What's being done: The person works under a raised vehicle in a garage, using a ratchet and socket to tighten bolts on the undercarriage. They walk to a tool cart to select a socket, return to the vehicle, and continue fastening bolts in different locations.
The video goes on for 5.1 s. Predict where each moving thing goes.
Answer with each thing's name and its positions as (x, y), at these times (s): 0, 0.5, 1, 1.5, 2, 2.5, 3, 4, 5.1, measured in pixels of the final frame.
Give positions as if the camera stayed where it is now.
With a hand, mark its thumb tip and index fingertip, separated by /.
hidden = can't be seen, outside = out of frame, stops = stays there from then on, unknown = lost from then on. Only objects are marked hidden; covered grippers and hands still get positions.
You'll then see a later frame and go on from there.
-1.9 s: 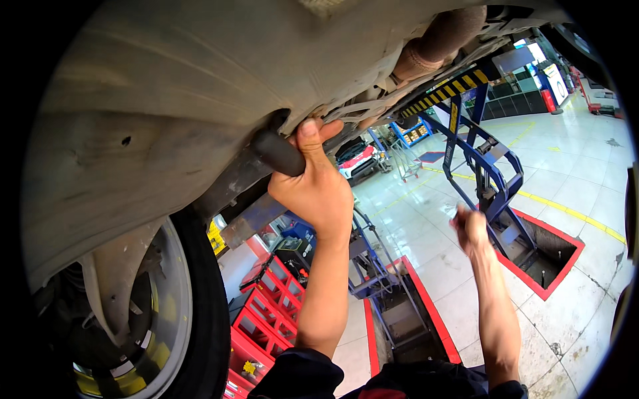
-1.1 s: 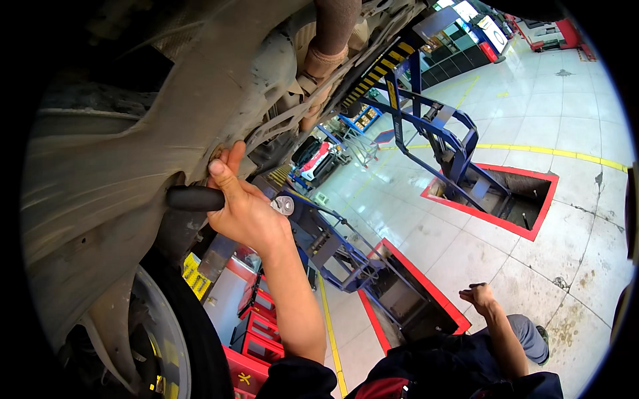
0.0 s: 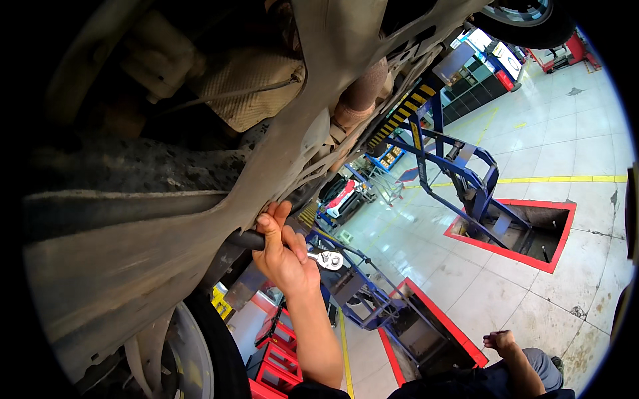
ratchet wrench with black handle: (284, 249) (279, 241) (275, 240) (270, 238) (281, 235) (271, 237) (267, 238) (269, 241) (269, 243)
deep chrome socket: hidden (312, 254) (312, 253) (313, 252) (313, 252) (306, 258) (302, 257) (294, 256) (292, 262)
rusty hex bolt: (501, 332) (304, 210) (271, 199) (268, 202) (432, 224) (284, 204) (277, 195) stops
left hand: (256, 217)/(273, 203) (258, 204)/(273, 192) (255, 209)/(274, 199) (257, 209)/(274, 207) (261, 198)/(276, 187) (259, 198)/(276, 185) (268, 204)/(274, 201) (240, 216)/(285, 200) (238, 214)/(277, 197)
right hand: (490, 334)/(488, 336) (317, 210)/(317, 203) (289, 198)/(285, 191) (287, 202)/(281, 195) (426, 220)/(423, 221) (294, 214)/(289, 195) (280, 202)/(286, 192) (277, 206)/(284, 192) (278, 210)/(284, 195)

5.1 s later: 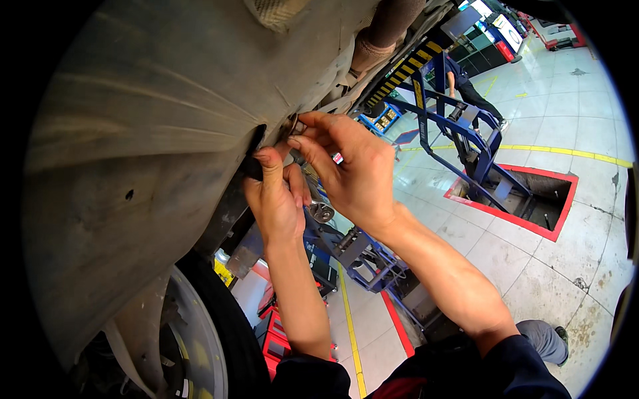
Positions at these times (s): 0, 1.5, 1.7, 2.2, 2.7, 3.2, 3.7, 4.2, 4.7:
ratchet wrench with black handle: (287, 188) (287, 188) (287, 186) (284, 190) (284, 190) (282, 191) (292, 186) (305, 169) (428, 166)
deep chrome socket: (316, 209) (317, 211) (319, 210) (312, 213) (313, 214) (312, 213) (329, 208) (381, 124) (397, 135)
left hand: (251, 148)/(292, 135) (250, 147)/(303, 137) (250, 145)/(302, 137) (250, 142)/(292, 139) (252, 144)/(292, 137) (249, 145)/(294, 139) (239, 144)/(294, 126) (245, 156)/(280, 126) (279, 144)/(295, 123)
right hand: (301, 143)/(310, 123) (297, 139)/(314, 132) (296, 141)/(324, 137) (285, 139)/(319, 133) (294, 113)/(293, 167) (288, 138)/(318, 126) (370, 206)/(361, 243) (376, 131)/(364, 139) (394, 151)/(417, 124)

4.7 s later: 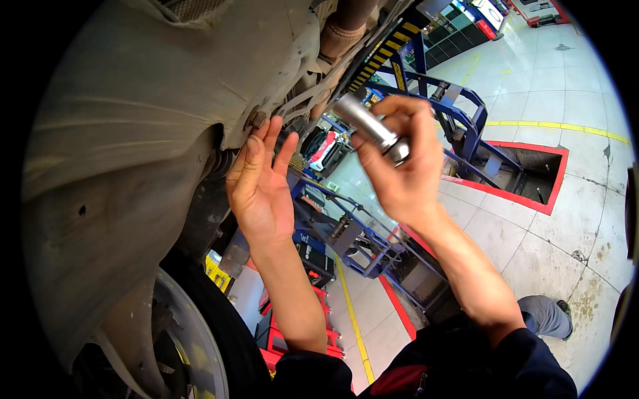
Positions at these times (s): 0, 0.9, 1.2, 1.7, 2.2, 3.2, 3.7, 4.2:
ratchet wrench with black handle: (399, 150) (413, 153) (350, 213) (312, 227) (331, 201) (365, 126) (353, 136) (337, 102)
deep chrome socket: (363, 121) (341, 162) (299, 139) (288, 137) (288, 133) (274, 125) (265, 121) (285, 135)
left hand: (247, 144)/(262, 122) (337, 153)/(340, 128) (286, 126)/(288, 114) (249, 136)/(274, 110) (260, 134)/(276, 111) (251, 128)/(271, 108) (255, 123)/(271, 108) (256, 120)/(273, 106)
right hand: (363, 137)/(383, 107) (383, 167)/(359, 144) (305, 159)/(313, 121) (300, 159)/(304, 133) (291, 150)/(299, 134) (281, 110)/(287, 142) (281, 119)/(285, 145) (300, 94)/(281, 145)

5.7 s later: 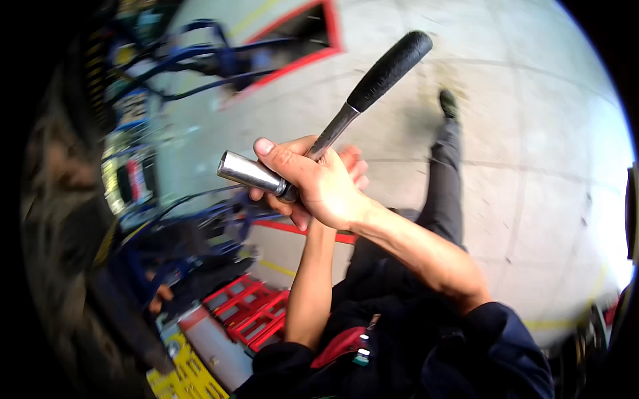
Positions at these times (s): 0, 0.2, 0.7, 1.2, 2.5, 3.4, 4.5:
ratchet wrench with black handle: (347, 114) (503, 143) (520, 176) (473, 188) (373, 174) (377, 187) (350, 185)
deep chrome socket: (251, 173) (449, 149) (511, 192) (466, 214) hidden hidden hidden
left hand: (322, 167)/(358, 159) (455, 221)/(471, 235) (505, 173)/(515, 179) (461, 196)/(467, 202) (316, 205)/(316, 207) (336, 192)/(337, 192) (343, 200)/(340, 198)
right hand: (270, 134)/(270, 189) (463, 134)/(445, 160) (514, 182)/(524, 196) (465, 192)/(475, 200) (373, 180)/(373, 179) (374, 197)/(377, 195) (346, 195)/(346, 197)

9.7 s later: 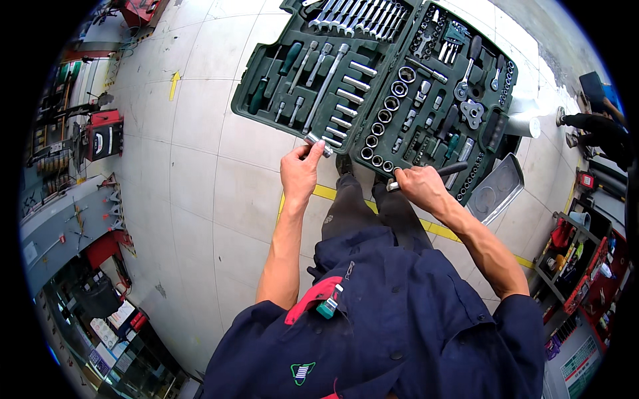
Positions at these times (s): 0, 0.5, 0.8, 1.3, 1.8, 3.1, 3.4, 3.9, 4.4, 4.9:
ratchet wrench with black handle: (427, 177) (447, 213) (449, 218) (466, 205) (440, 195) (413, 177) (415, 188) (428, 185) (498, 192) (499, 291)
deep chrome socket: (319, 145) (373, 57) (371, 54) stops
short chrome socket: hidden (427, 201) (434, 196) (453, 187) (433, 174) (406, 156) (408, 167) (430, 147) (510, 132) (531, 274)
chrome extension bar: (319, 64) (319, 64) (319, 64) (319, 64) (319, 64) (319, 64) (319, 64) (303, 64) (471, 62) (523, 219)
left hand: (325, 140)/(325, 151) (372, 51)/(356, 53) (365, 50)/(358, 59) (358, 51)/(344, 61) (362, 53)/(345, 52) (359, 51)/(350, 45) (319, 39)/(320, 42) (314, 57)/(309, 51) outside/(433, 18) (533, 179)/(524, 178)
right hand: (405, 182)/(407, 181) (423, 202)/(430, 194) (430, 207)/(438, 200) (447, 194)/(456, 186) (433, 189)/(441, 181) (407, 168)/(415, 164) (409, 174)/(414, 177) (436, 154)/(433, 152) (503, 141)/(507, 139) (523, 275)/(518, 267)

